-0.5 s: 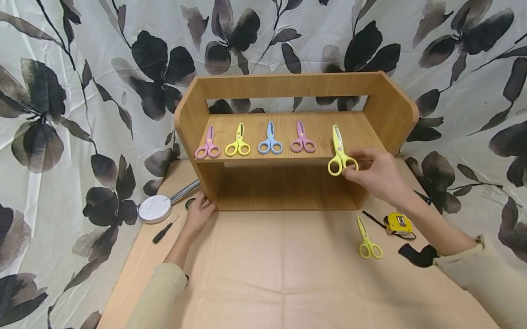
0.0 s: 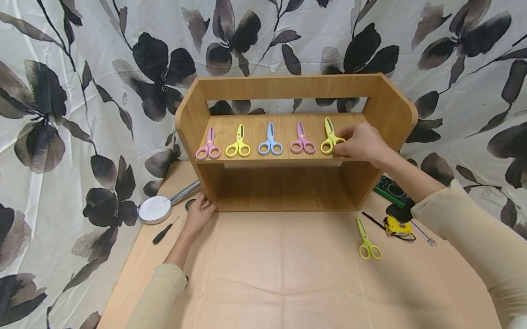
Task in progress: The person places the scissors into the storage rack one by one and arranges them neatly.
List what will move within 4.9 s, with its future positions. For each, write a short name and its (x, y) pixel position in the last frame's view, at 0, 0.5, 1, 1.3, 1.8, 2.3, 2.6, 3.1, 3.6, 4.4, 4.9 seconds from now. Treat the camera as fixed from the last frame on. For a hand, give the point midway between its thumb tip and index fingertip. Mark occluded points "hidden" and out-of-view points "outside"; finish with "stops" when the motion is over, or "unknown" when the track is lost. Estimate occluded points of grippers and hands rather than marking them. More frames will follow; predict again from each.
right hand: (334, 143) (333, 143) (337, 146) (337, 147) (336, 147) (343, 145) (352, 167) (371, 220) (371, 246) stops

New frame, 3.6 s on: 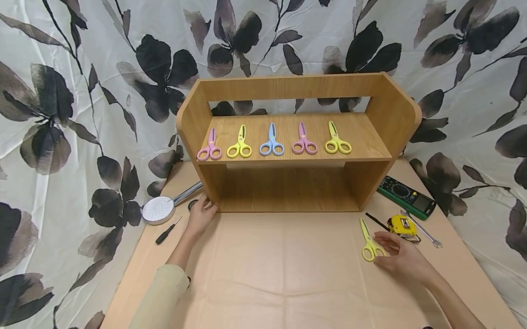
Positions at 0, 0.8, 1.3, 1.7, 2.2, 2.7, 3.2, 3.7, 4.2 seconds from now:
yellow scissors: (369, 242) (369, 242) (369, 242) (370, 243) (368, 238) (373, 203) (377, 171) (365, 142) (364, 139)
right hand: (374, 247) (373, 252) (374, 250) (376, 252) (374, 249) (381, 214) (387, 182) (372, 147) (368, 146)

